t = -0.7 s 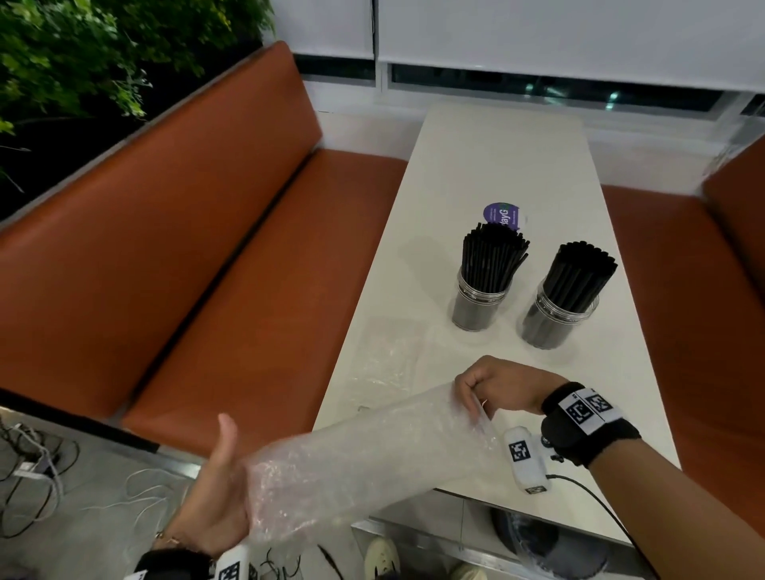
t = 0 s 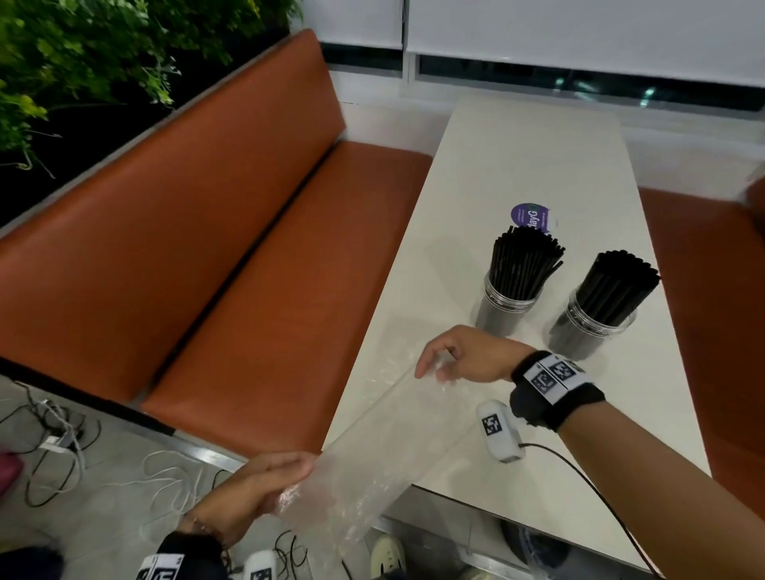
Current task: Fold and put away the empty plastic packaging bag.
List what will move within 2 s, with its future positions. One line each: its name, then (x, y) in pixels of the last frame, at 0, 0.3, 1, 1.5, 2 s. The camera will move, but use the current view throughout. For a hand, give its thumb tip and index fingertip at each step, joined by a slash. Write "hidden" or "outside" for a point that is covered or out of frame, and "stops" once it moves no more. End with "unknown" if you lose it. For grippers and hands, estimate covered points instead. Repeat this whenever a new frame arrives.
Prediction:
long clear plastic bag: (373, 452) (381, 400) (397, 398) (414, 404) (476, 475)
left hand: (322, 465)/(332, 461) (370, 406)/(365, 417) (384, 410)/(364, 397) (407, 397)/(401, 377) (438, 430)/(458, 421)
right hand: (439, 376)/(418, 375) (404, 313)/(384, 295) (399, 393)/(439, 374) (429, 397)/(420, 382) (515, 436)/(495, 421)

